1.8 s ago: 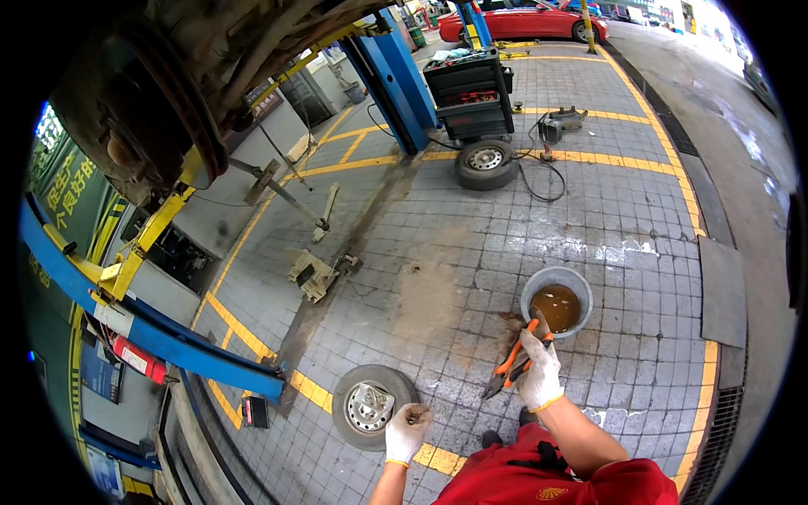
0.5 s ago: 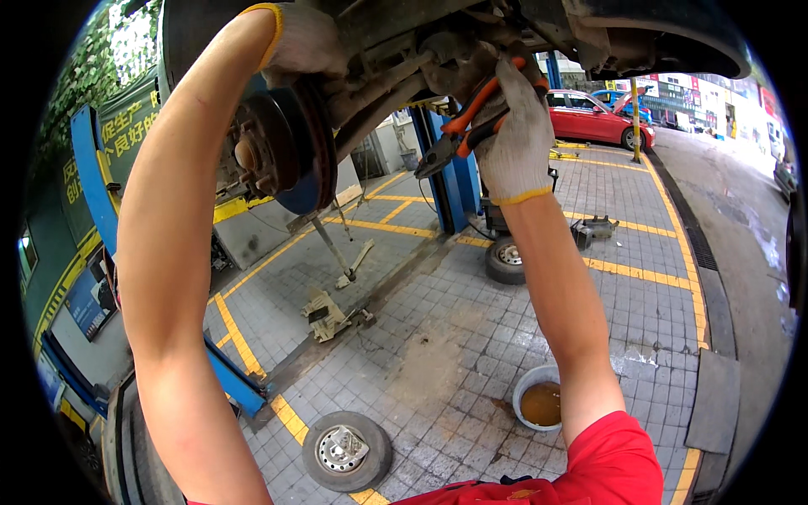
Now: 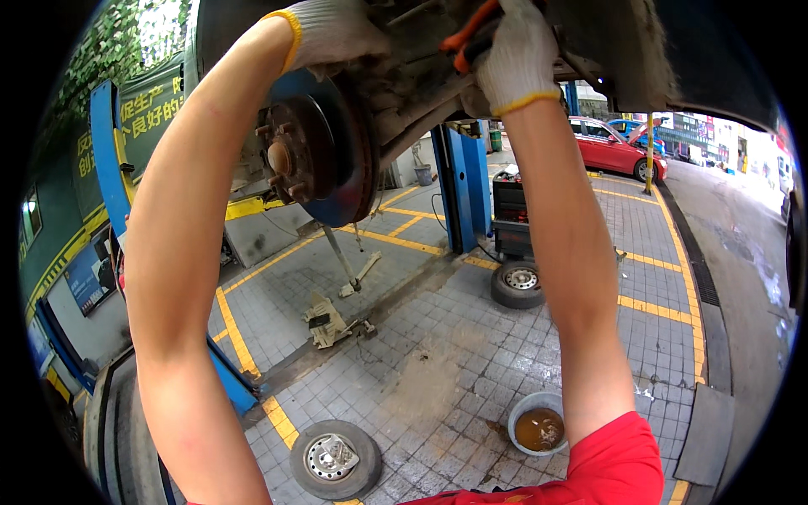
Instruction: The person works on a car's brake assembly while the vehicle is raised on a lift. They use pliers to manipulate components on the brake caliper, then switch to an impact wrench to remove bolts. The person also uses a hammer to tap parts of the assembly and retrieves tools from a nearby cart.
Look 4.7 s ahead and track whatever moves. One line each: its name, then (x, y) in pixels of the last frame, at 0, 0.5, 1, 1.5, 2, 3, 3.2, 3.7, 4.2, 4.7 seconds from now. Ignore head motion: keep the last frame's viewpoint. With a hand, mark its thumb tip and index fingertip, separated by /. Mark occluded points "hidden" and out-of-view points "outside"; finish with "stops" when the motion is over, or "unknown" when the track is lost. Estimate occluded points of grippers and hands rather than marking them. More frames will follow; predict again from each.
orange-handled pliers: (470, 38) (368, 15) (362, 29) (354, 33) (344, 46) (353, 39) (353, 32) (349, 41) (369, 34) (357, 38)
left hand: (387, 48)/(375, 53) (350, 26)/(344, 30) (349, 25)/(336, 41) (359, 22)/(342, 40) (348, 28)/(329, 40) (353, 24)/(340, 42) (343, 20)/(331, 23) (342, 21)/(332, 32) (345, 20)/(334, 40) (352, 20)/(344, 36)
right hand: outside/(482, 13) outside outside outside outside outside outside stops

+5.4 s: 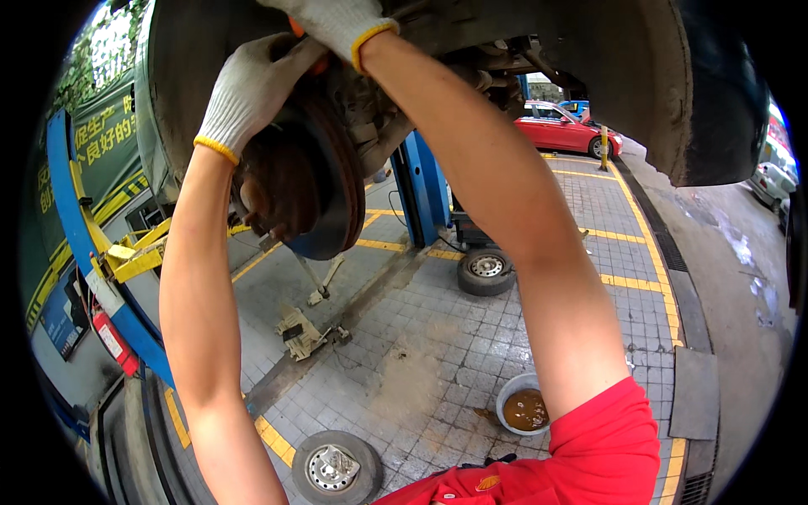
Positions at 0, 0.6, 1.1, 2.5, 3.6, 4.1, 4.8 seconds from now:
orange-handled pliers: (313, 53) (305, 54) (310, 55) (306, 37) (322, 41) (316, 50) (307, 62)

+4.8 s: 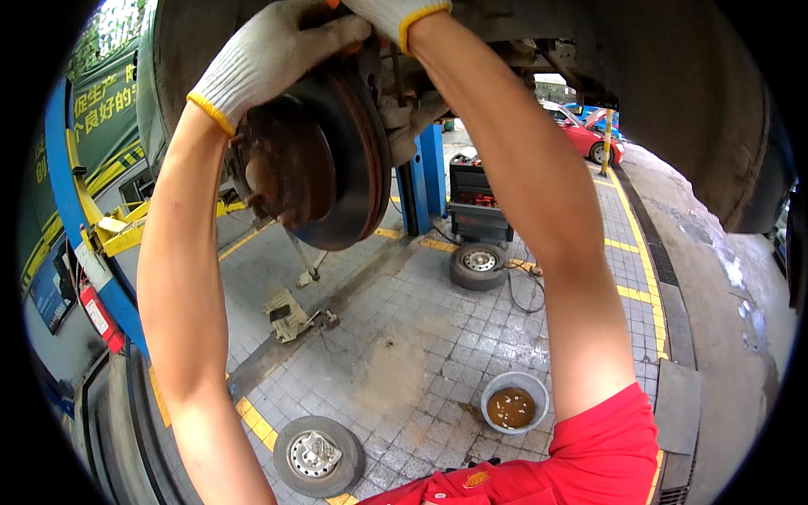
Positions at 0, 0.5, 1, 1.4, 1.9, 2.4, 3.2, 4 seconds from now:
orange-handled pliers: (347, 25) (382, 20) (408, 33) (398, 30) (385, 26) (395, 21) (415, 12) hidden
left hand: (377, 15)/(353, 13) (381, 1)/(357, 5) (392, 12)/(354, 14) (383, 8)/(352, 13) outside outside/(353, 0) (379, 14)/(347, 3) (390, 20)/(345, 11)

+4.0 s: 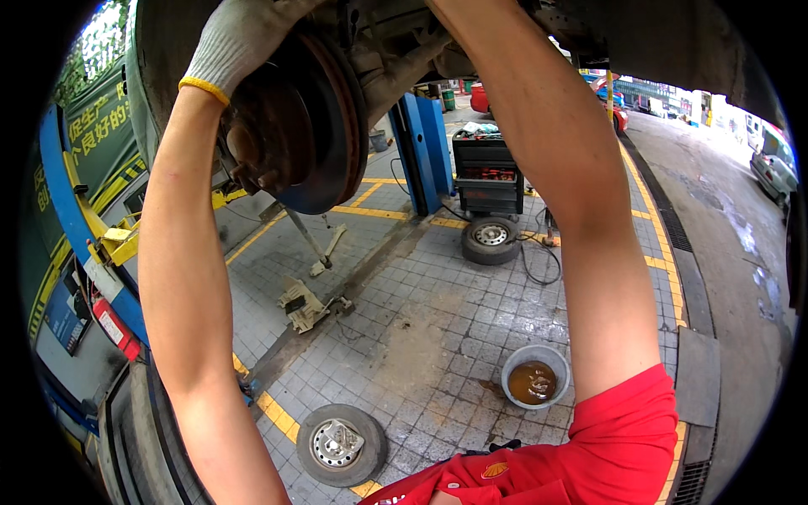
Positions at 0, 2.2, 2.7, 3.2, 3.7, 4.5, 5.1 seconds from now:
orange-handled pliers: hidden (488, 411) (443, 439) (386, 443) (340, 433) (408, 391) (501, 393)

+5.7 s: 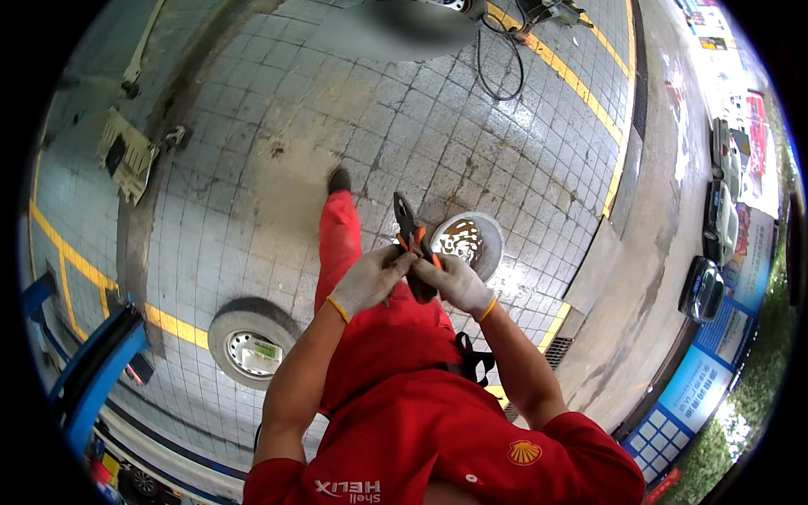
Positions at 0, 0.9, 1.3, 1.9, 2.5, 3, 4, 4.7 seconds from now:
orange-handled pliers: (412, 240) (512, 37) outside outside hidden hidden hidden hidden
orange and grey impact wrench: (520, 33) (520, 33) hidden hidden (523, 31) (517, 45) (559, 50) (454, 59)
black air hose: (499, 76) (499, 76) (499, 76) (499, 76) (482, 38) (487, 65) (542, 33) (536, 28)
grey plastic basin: (467, 245) (467, 245) (467, 245) (467, 245) (467, 245) (467, 245) (464, 244) (460, 264)
left hand: (411, 256)/(409, 254) (514, 30)/(509, 39) (434, 2)/(432, 9) outside outside outside (499, 159)/(502, 168) (493, 198)/(499, 195)
right hand: (420, 262)/(418, 274) (507, 47)/(513, 43) outside outside (540, 15)/(538, 15) (537, 30)/(536, 34) (583, 35)/(595, 42) (484, 35)/(501, 34)

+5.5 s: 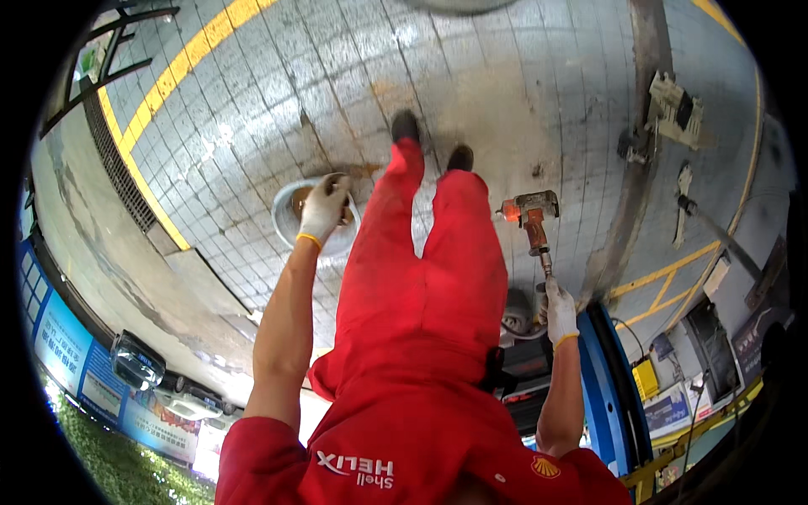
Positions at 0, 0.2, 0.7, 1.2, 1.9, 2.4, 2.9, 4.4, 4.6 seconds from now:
orange and grey impact wrench: (532, 212) (546, 139) outside hidden hidden hidden hidden hidden hidden
black air hose: (530, 336) (562, 306) (668, 123) hidden hidden hidden hidden hidden hidden
left hand: (350, 181)/(352, 185) (402, 125)/(395, 115) outside outside unknown
right hand: (553, 279)/(544, 294) (593, 230)/(575, 251) (753, 131)/(713, 165) unknown

